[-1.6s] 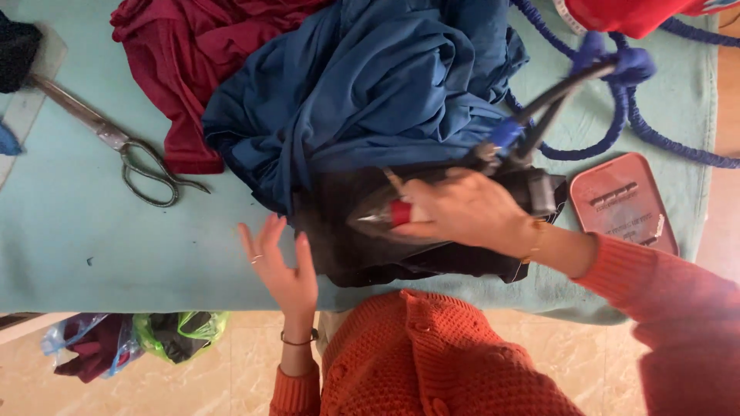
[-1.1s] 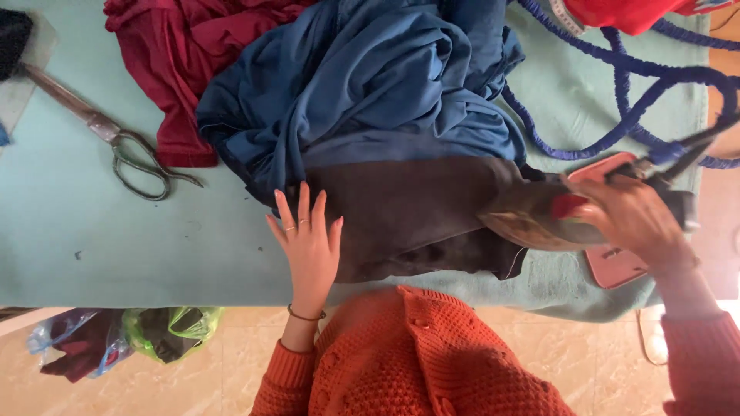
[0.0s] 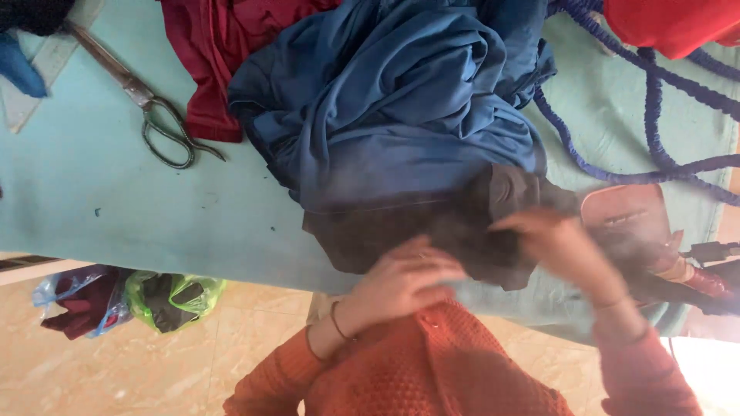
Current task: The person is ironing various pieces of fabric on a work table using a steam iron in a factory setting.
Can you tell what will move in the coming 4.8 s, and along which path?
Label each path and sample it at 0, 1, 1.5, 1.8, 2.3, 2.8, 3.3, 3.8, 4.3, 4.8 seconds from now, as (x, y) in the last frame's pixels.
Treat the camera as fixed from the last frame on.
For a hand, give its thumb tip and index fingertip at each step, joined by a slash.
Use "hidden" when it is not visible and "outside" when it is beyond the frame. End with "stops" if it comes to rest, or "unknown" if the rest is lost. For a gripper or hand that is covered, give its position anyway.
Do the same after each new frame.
blue velvet garment: (393, 104) (405, 101) (391, 90) (388, 82) (360, 94) (414, 45) (422, 94) (416, 116) stops
dark pressing cloth strip: (474, 220) (644, 144) stops
left hand: (453, 289)/(462, 273) (384, 215)/(390, 203) (448, 177)/(429, 143) (301, 158)/(301, 144) (86, 112)/(78, 114) unknown
right hand: (507, 242)/(481, 232) (546, 179)/(544, 170) (469, 126)/(465, 103) (442, 176)/(435, 149) (455, 152)/(457, 146) outside (588, 167)/(590, 159) (579, 199)/(577, 192) (554, 205)/(546, 181) (558, 185)/(569, 184)

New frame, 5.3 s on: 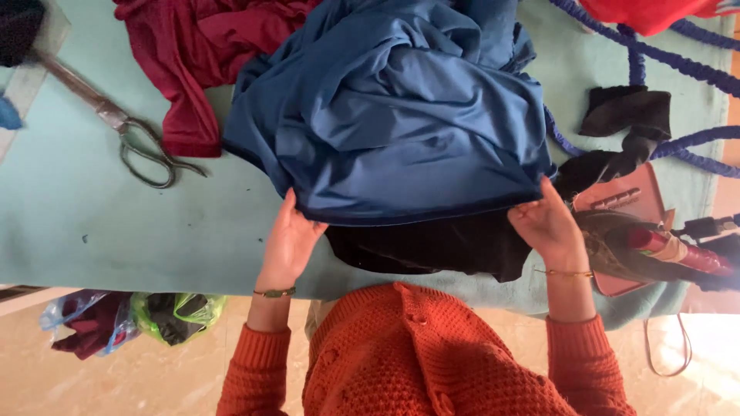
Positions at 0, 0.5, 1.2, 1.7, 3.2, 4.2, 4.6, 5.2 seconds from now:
steam iron with red handle: (657, 248) (657, 248) (657, 248) (657, 248) (657, 248) (566, 255) (395, 224) (526, 212)
dark pressing cloth strip: (627, 125) (627, 125) (627, 125) (625, 122) (426, 222) (406, 223) stops
left hand: (292, 189)/(306, 187) (309, 198)/(300, 221) (345, 212)/(321, 190) (426, 235)/(420, 194) (331, 204)/(327, 200) (339, 235)/(317, 205) (309, 227)/(299, 203) (313, 231)/(306, 218)
right hand: (548, 174)/(538, 189) (564, 165)/(574, 174) (580, 176)/(607, 170) (638, 97)/(633, 97) (523, 184)/(527, 186) (565, 257)/(591, 219) (349, 236)/(365, 196) (502, 223)/(530, 193)

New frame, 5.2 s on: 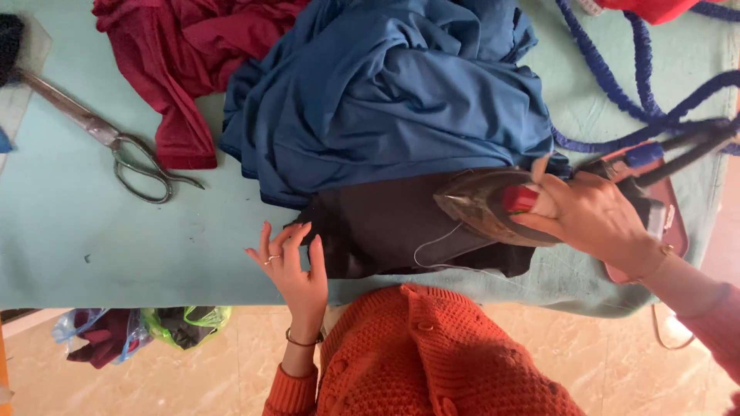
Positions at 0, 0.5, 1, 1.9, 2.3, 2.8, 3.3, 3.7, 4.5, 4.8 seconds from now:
steam iron with red handle: (538, 208) (443, 222) (580, 227) (654, 228) stops
blue velvet garment: (387, 98) (387, 98) (387, 98) (387, 98) (387, 98) (387, 99) (370, 101) (355, 123) stops
dark pressing cloth strip: (382, 220) (382, 220) (382, 220) (477, 222) (415, 223) (415, 223) (415, 223) (415, 223) (415, 223) (429, 219)
left hand: (319, 237)/(311, 224) (323, 225)/(324, 218) (341, 221)/(325, 202) (468, 302)/(467, 291) (401, 222)/(393, 195) (335, 187)/(310, 172) (304, 190)/(278, 174) (416, 338)/(418, 343) (280, 258)/(276, 246) (348, 212)/(345, 200)
right hand: (512, 219)/(540, 187) (403, 244)/(414, 188) (574, 221)/(587, 190) (515, 271)/(521, 220) (492, 248)/(503, 216) (478, 220)/(489, 199) (468, 261)/(462, 265) (387, 395)/(373, 392) (665, 317)/(686, 312) (375, 278)/(385, 226)

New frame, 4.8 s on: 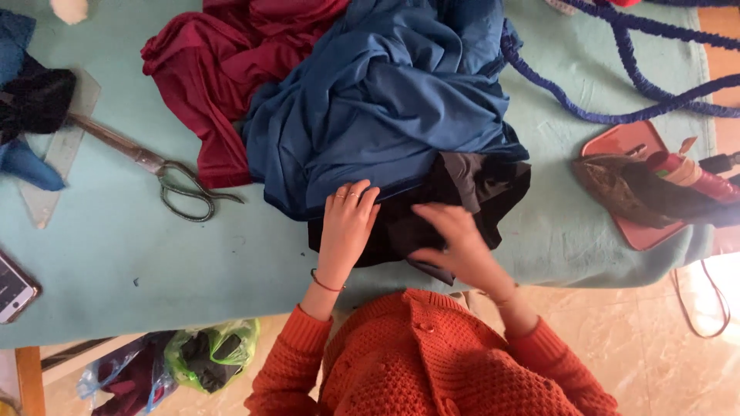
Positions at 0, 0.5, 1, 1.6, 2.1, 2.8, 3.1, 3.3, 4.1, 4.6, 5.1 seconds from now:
blue velvet garment: (382, 110) (380, 94) (381, 88) (379, 85) (366, 75) (304, 47) (349, 74) (346, 77) (327, 79) (350, 80) (328, 73)
dark pressing cloth strip: (453, 202) (605, 96) (558, 66) stops
left hand: (378, 204)/(375, 192) (373, 195)/(373, 190) (364, 163)/(362, 166) (362, 188)/(346, 178) (310, 162)/(292, 178) outside (155, 99)/(148, 118) (154, 114)/(153, 126) (132, 105)/(132, 108) (148, 113)/(145, 116) (129, 107)/(128, 116)
right hand: (412, 262)/(415, 210) (653, 89)/(687, 58) (422, 165)/(420, 148) (501, 106)/(500, 102) (434, 23)/(431, 24) outside (432, 173)/(447, 130) (471, 204)/(471, 173) (444, 37)/(441, 19) (457, 139)/(444, 121) (432, 32)/(425, 21)

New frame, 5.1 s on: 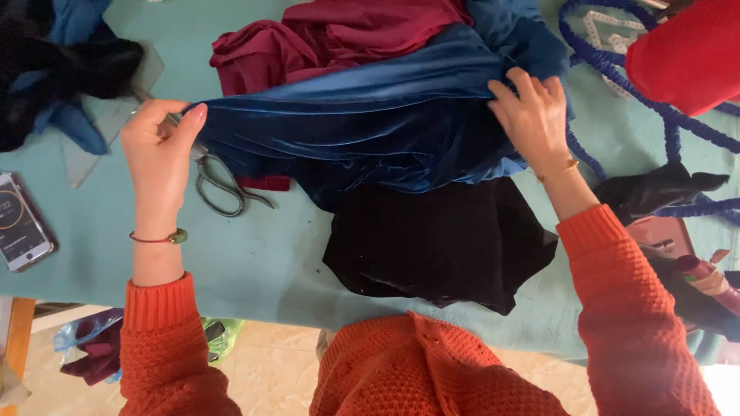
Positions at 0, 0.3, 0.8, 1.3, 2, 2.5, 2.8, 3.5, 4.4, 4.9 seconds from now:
blue velvet garment: (393, 116) (402, 117) (419, 161) (416, 166) (421, 153) (418, 157) (417, 160) (418, 169) (409, 179) (409, 179)
dark pressing cloth strip: (653, 191) (653, 191) (653, 191) (653, 191) (653, 191) (653, 191) (653, 191) (653, 191) (641, 210) outside
left hand: (202, 109)/(198, 117) (207, 115)/(206, 120) (294, 228)/(296, 222) (294, 244)/(299, 226) (373, 187)/(365, 192) (386, 234)/(384, 220) (336, 240)/(350, 233) (336, 251)/(343, 246) (368, 287)/(343, 257) outside/(543, 397)
right hand: (497, 97)/(494, 86) (567, 74)/(559, 79) (581, 217)/(580, 216) (544, 222)/(547, 211) (485, 194)/(488, 193) (504, 233)/(507, 221) (503, 231)/(504, 221) (513, 238)/(511, 234) (651, 206)/(655, 208) outside

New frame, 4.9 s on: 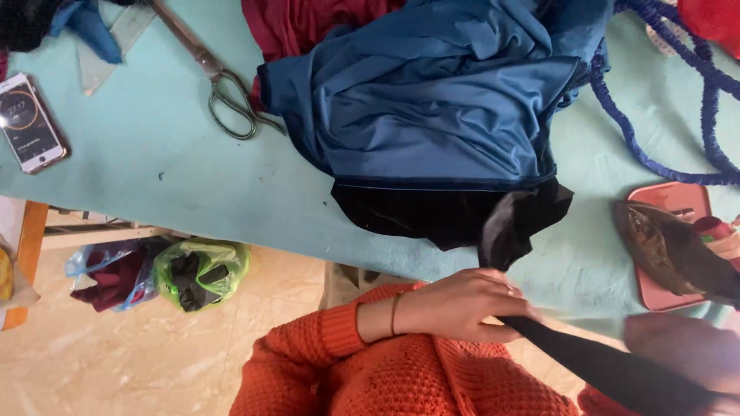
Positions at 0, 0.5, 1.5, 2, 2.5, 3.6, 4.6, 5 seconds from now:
steam iron with red handle: (691, 252) (691, 252) (691, 252) (691, 252) (691, 252) (435, 192) (457, 189) (537, 201)
dark pressing cloth strip: (555, 341) (493, 230) (478, 281) (448, 204) (439, 195) (341, 187) stops
left hand: (520, 336)/(544, 318) (363, 220)/(361, 222) (423, 293)/(410, 284) (345, 185)/(335, 171) (448, 230)/(449, 186) (327, 220)/(309, 193) (315, 191)/(296, 171) (320, 175)/(297, 162)
right hand: (538, 338)/(570, 363) (646, 241)/(646, 242) (575, 268)/(569, 259) (588, 194)/(584, 193) (655, 229)/(712, 219) (388, 199)/(411, 169) (408, 195)/(435, 164) (523, 202)/(549, 178)

